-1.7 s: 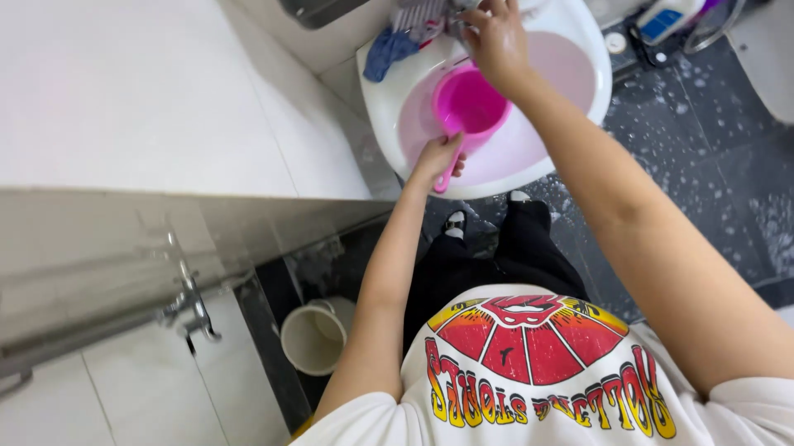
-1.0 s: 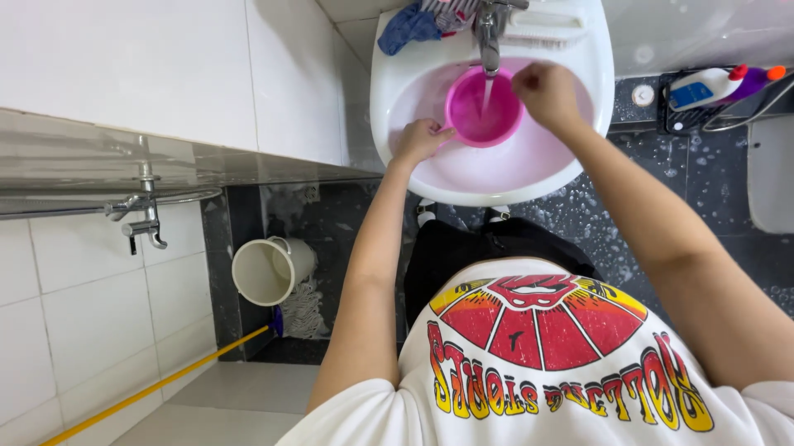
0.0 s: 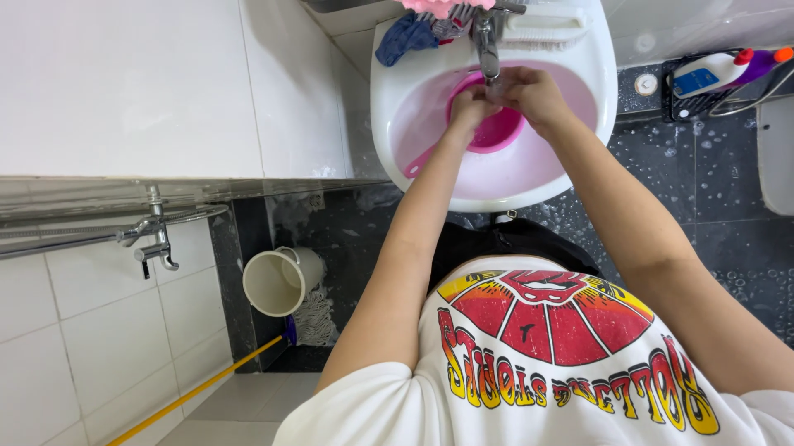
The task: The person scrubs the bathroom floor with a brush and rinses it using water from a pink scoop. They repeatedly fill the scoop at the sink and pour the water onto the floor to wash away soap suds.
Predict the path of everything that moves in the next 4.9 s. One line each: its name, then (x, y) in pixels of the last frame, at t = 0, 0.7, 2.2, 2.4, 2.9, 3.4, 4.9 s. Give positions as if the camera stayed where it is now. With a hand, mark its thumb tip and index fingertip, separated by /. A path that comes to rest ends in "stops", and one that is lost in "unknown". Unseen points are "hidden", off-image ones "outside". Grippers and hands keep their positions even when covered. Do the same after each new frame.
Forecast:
left hand: (497, 105)/(496, 91) (467, 101)/(468, 89) (469, 103)/(467, 92) (469, 103)/(467, 92) (468, 103)/(466, 92) (470, 104)/(468, 94) (471, 106)/(474, 94)
right hand: (506, 90)/(497, 76) (499, 102)/(492, 89) (503, 106)/(495, 92) stops

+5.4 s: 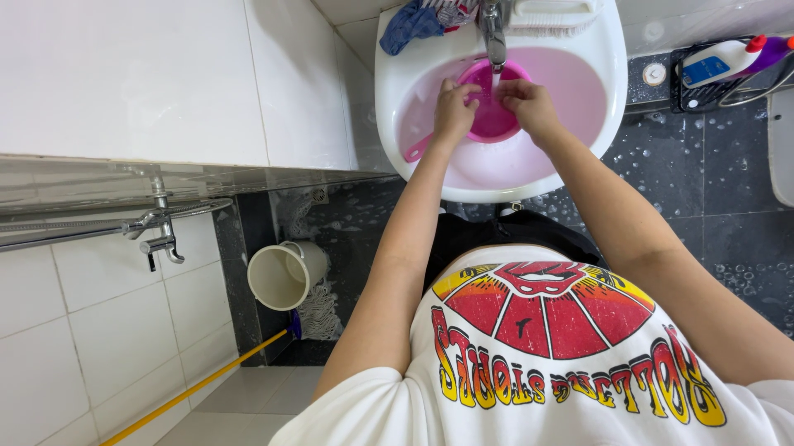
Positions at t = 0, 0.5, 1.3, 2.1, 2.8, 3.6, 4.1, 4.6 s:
left hand: (478, 102)/(479, 89) (479, 103)/(477, 89) (479, 103)/(477, 90) (478, 102)/(478, 90) (479, 103)/(477, 90) (481, 104)/(479, 89) (465, 98)/(454, 81) (470, 140)/(459, 144)

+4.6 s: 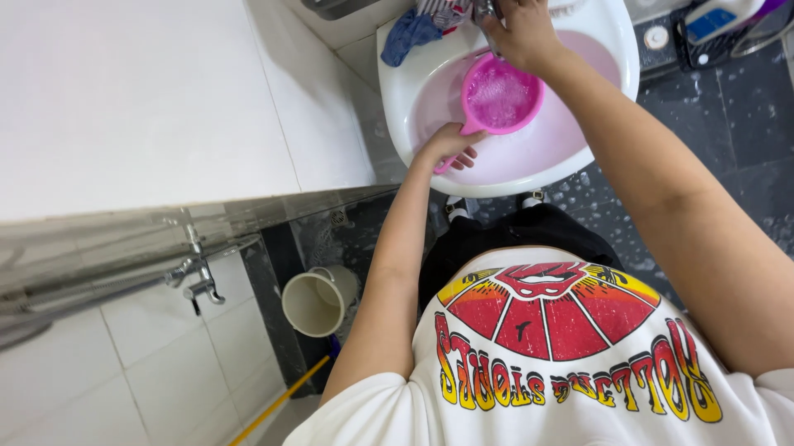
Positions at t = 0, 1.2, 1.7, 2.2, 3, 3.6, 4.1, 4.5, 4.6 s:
pink plastic water scoop: (500, 95) (690, 235) (729, 259) (701, 159) outside outside (767, 77) (738, 184) (736, 191)
left hand: (485, 135)/(474, 142) (665, 274)/(640, 281) (695, 293)/(671, 296) (694, 199)/(680, 212) outside outside outside (793, 190)/outside outside
right hand: (487, 21)/(493, 3) (790, 197)/(774, 177) (709, 233)/(695, 232) outside outside outside/(732, 6) (724, 64)/(704, 77) (744, 131)/(727, 149) (758, 137)/(740, 155)

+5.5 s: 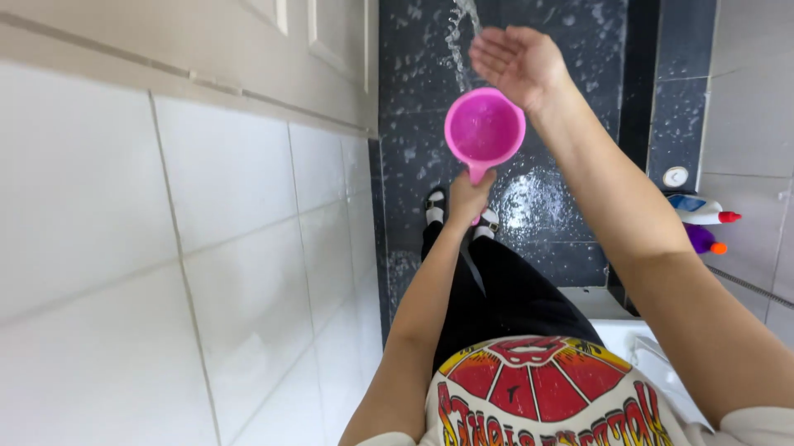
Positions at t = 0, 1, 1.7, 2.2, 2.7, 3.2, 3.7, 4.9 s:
pink plastic water scoop: (484, 130) (470, 163) (585, 121) (614, 106) outside outside outside outside
left hand: (493, 170)/(487, 183) (482, 212)/(473, 211) (577, 175)/(566, 176) (601, 142)/(591, 146) outside outside outside outside
right hand: (510, 32)/(481, 39) (476, 139)/(465, 145) (636, 81)/(620, 79) (674, 12)/(657, 4) outside outside outside outside

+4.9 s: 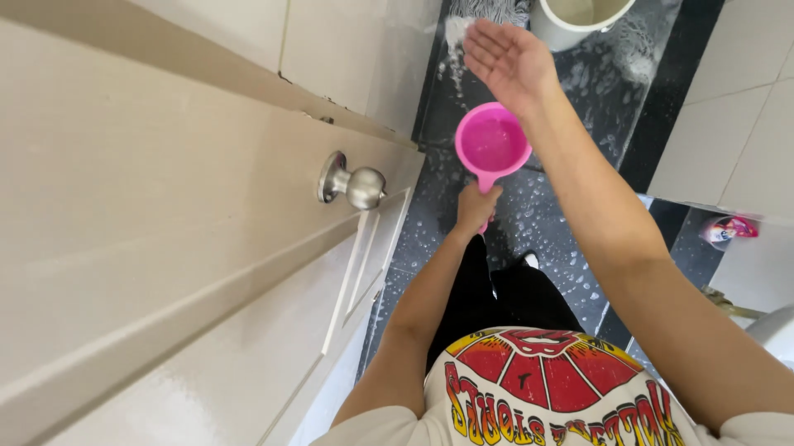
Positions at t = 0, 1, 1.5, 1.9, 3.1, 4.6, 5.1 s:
pink plastic water scoop: (493, 142) (476, 94) (537, 114) (473, 96) (482, 101) outside outside
left hand: (500, 184)/(494, 192) (485, 143)/(478, 150) (520, 161)/(505, 154) (482, 127)/(480, 133) (487, 141)/(489, 145) outside outside
right hand: (506, 30)/(477, 29) (512, 10)/(492, 14) (530, 95)/(525, 94) outside outside unknown

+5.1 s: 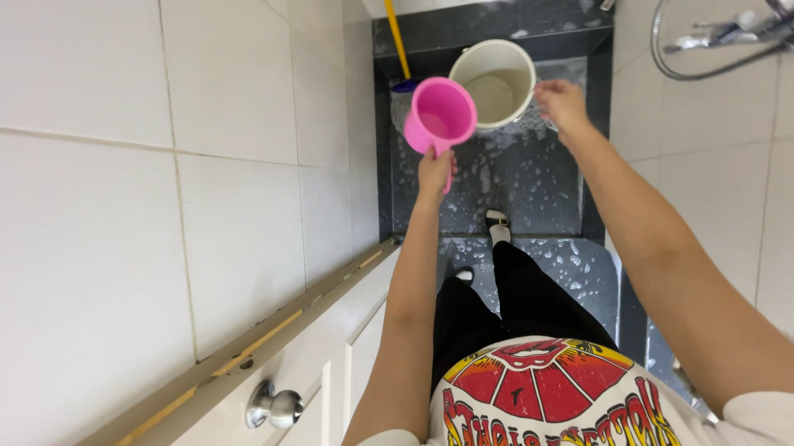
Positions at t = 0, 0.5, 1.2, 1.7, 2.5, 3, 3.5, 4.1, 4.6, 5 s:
pink plastic water scoop: (439, 118) (569, 246) outside outside outside outside outside outside outside outside
left hand: (450, 150)/(449, 145) (543, 276)/(546, 267) outside outside outside outside outside outside outside outside
right hand: (537, 91)/(536, 88) (604, 256)/(605, 244) outside outside outside (761, 445)/(760, 435) outside outside outside/(771, 440) outside/(762, 442)

